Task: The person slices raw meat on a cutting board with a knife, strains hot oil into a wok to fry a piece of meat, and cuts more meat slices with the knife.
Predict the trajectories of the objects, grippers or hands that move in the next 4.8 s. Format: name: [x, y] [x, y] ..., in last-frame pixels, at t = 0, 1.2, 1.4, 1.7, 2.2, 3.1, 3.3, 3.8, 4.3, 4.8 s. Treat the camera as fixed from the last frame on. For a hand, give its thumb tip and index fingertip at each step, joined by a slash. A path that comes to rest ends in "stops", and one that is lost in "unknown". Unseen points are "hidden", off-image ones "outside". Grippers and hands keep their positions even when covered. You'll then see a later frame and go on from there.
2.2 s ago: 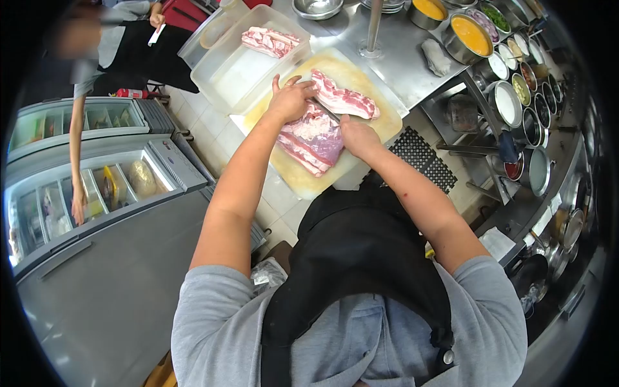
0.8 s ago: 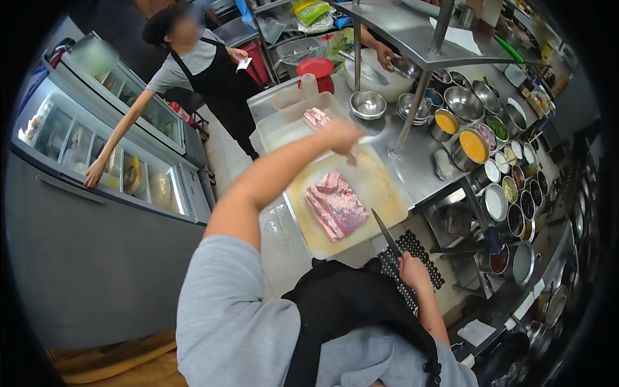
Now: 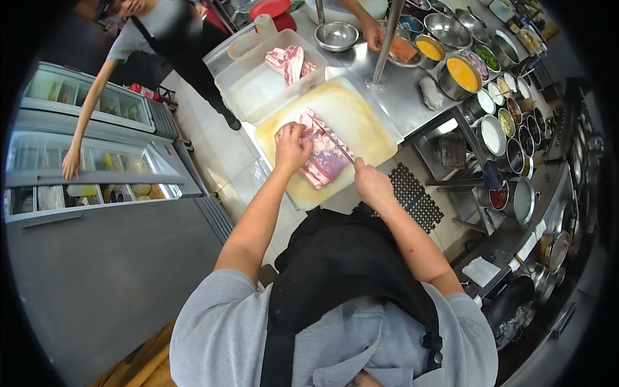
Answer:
knife with orange handle: [342, 151] [318, 129] [325, 134] [329, 139] [330, 140] [347, 163] [355, 171] [382, 163] [340, 145] [328, 140]
left hand: [310, 140]/[305, 129] [318, 141]/[315, 128] [318, 139]/[314, 127] [318, 141]/[316, 130] [319, 139]/[317, 130] [315, 137]/[313, 129] [314, 136]/[311, 127] [322, 139]/[331, 132] [314, 146]/[317, 137] [318, 145]/[321, 136]
right hand: [363, 176]/[362, 168] [339, 150]/[339, 148] [341, 152]/[341, 148] [348, 160]/[349, 157] [349, 165]/[350, 161] [366, 188]/[365, 181] [377, 196]/[377, 192] [398, 186]/[404, 191] [356, 164]/[362, 167] [346, 167]/[347, 165]

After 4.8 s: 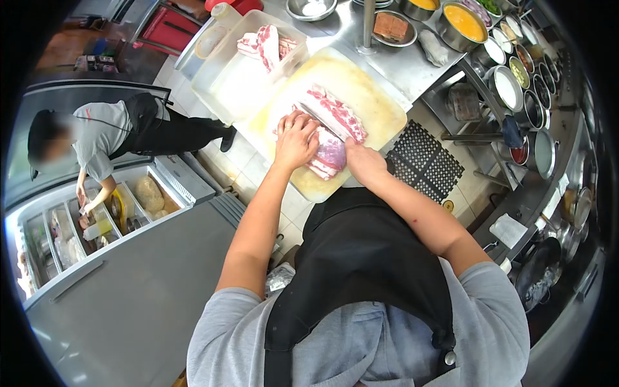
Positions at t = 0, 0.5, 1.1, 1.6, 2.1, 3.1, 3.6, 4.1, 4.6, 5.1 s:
knife with orange handle: [327, 126] [332, 129] [369, 162] [393, 176] [397, 163] [329, 120] [366, 142] [372, 113] [357, 101] [366, 103]
pork belly strip: [338, 112] [338, 112] [338, 112] [348, 124] [328, 75] [344, 99] [299, 59] [255, 39] [269, 34] hidden
left hand: [316, 135]/[318, 124] [321, 133]/[321, 125] [311, 126]/[311, 119] [335, 123]/[348, 115] [331, 83]/[330, 59] [321, 97]/[325, 88] [292, 50]/[298, 44] [234, 17]/[240, 7] [338, 149]/[334, 138] [420, 181]/[422, 177]
right hand: [353, 153]/[354, 149] [356, 153]/[356, 148] [394, 189]/[394, 184] [420, 202]/[422, 200] [419, 193]/[425, 195] [350, 135]/[350, 131] [386, 164]/[393, 164] [385, 133]/[391, 130] [374, 125]/[374, 101] [446, 246]/[447, 243]

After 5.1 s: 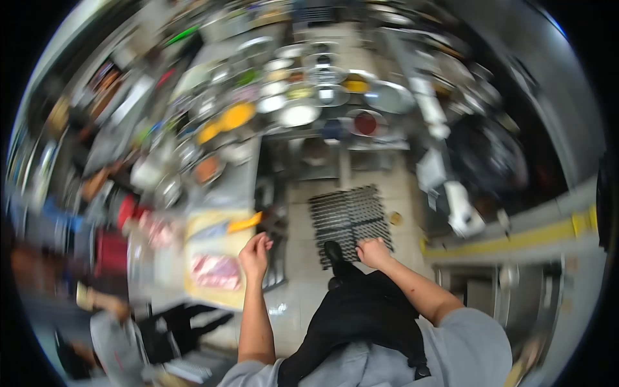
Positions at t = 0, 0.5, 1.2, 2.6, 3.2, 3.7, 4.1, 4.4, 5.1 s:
left hand: [262, 238]/[265, 234] [444, 265]/[447, 264] [534, 303]/[533, 302] [535, 295]/[534, 293] [457, 279]/[457, 278] [328, 316]/[309, 308] [362, 239]/[355, 236] [405, 179]/[401, 179] [436, 166]/[431, 164]
right hand: [358, 249]/[361, 247] [478, 314]/[477, 313] [557, 315]/[558, 306] [547, 298]/[550, 295] [516, 310]/[519, 310] [511, 285]/[515, 286] [426, 222]/[423, 224] [429, 175]/[432, 179] [437, 171]/[431, 171]

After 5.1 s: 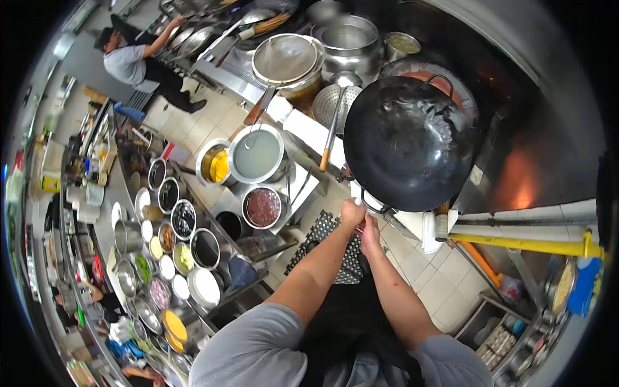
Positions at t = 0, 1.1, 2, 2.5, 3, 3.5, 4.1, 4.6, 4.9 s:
black wok: [409, 143] [427, 109] stops
fine mesh strainer with wire handle: [287, 58] [287, 58] [287, 58] [286, 61] [322, 13] [456, 82] [449, 95] [425, 86] [424, 90]
strainer with wooden handle: [286, 66] [286, 66] [286, 66] [291, 65] [324, 20] [459, 92] [449, 104] [427, 97] [426, 100]
steel oil pot: [298, 89] [298, 89] [298, 89] [298, 89] [298, 89] [298, 89] [297, 75] stops
dark blue cloth: [242, 270] [242, 270] [242, 270] [242, 270] [236, 260] [238, 133] [276, 60] stops
left hand: [363, 201]/[356, 199] [404, 154]/[409, 150] [276, 163]/[281, 167] [233, 250]/[246, 249] [233, 274]/[228, 269] [225, 124]/[229, 127] [275, 51]/[273, 57] [277, 60]/[270, 63] [275, 66]/[269, 66]
right hand: [368, 213]/[361, 212] [391, 282]/[389, 281] [284, 104]/[273, 123] [271, 90]/[266, 97] [326, 60]/[317, 69] [465, 149]/[453, 148] [446, 160]/[436, 159] [424, 147]/[416, 149] [423, 150]/[415, 152]

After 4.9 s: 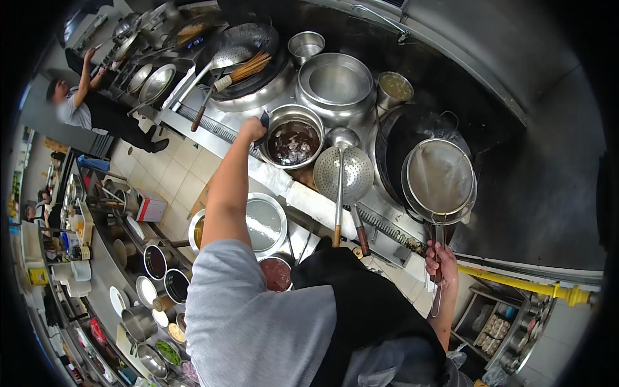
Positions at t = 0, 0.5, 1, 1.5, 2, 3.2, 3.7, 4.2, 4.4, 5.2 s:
fine mesh strainer with wire handle: [439, 177] [444, 186] [453, 180] [471, 189] [480, 196] [494, 209] [499, 215] [507, 226] [508, 230] [491, 242]
strainer with wooden handle: [439, 185] [440, 193] [437, 179] [434, 173] [434, 171] [429, 171] [429, 171] [431, 170] [431, 169] [441, 169]
steel oil pot: [292, 137] [294, 135] [314, 108] [394, 117] [437, 143] [446, 131] [450, 126] [461, 122] [458, 123] [309, 107]
dark blue cloth: [263, 121] [264, 116] [272, 81] [369, 67] [435, 97] [460, 99] [472, 102] [485, 104] [482, 97] [280, 118]
left hand: [265, 130]/[258, 129] [266, 125]/[258, 128] [272, 91]/[264, 93] [361, 79]/[351, 73] [428, 101]/[419, 95] [453, 101]/[444, 99] [463, 104]/[456, 98] [473, 104]/[468, 95] [470, 100]/[465, 92] [281, 115]/[277, 117]
right hand: [439, 243]/[431, 243] [438, 250]/[430, 250] [438, 234]/[431, 237] [435, 222]/[432, 227] [437, 221]/[436, 222] [435, 225]/[435, 227] [435, 224]/[435, 226] [438, 225]/[437, 228] [437, 226]/[436, 229] [431, 234]/[432, 231]

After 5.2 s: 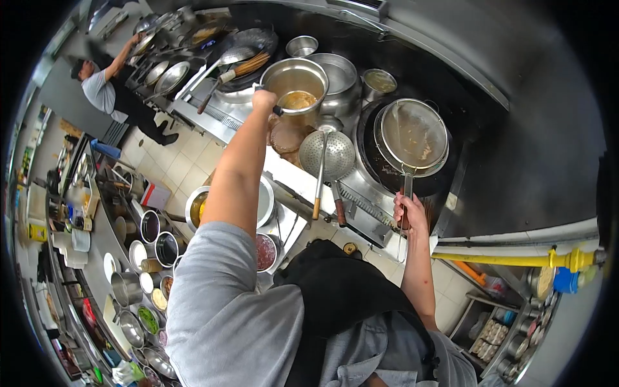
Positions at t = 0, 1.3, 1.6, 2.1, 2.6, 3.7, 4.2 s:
fine mesh strainer with wire handle: [414, 134] [282, 103] [368, 81] [486, 181] [319, 182] [229, 260] [229, 260]
strainer with wooden handle: [412, 141] [283, 110] [283, 108] [283, 108] [283, 108] hidden hidden
steel oil pot: [293, 90] [283, 115] [283, 115] [283, 115] [283, 115] hidden hidden
dark blue cloth: [269, 99] [274, 200] [276, 206] [308, 240] [298, 286] [243, 333] [243, 333]
left hand: [270, 97]/[267, 99] [269, 192]/[273, 192] [268, 194]/[275, 194] [304, 236]/[304, 232] [305, 282]/[300, 276] outside outside
right hand: [400, 194]/[401, 192] [294, 162]/[287, 170] [348, 170]/[345, 170] [452, 219]/[454, 216] [357, 172]/[351, 172] [315, 302]/[321, 296] [298, 327]/[302, 322]

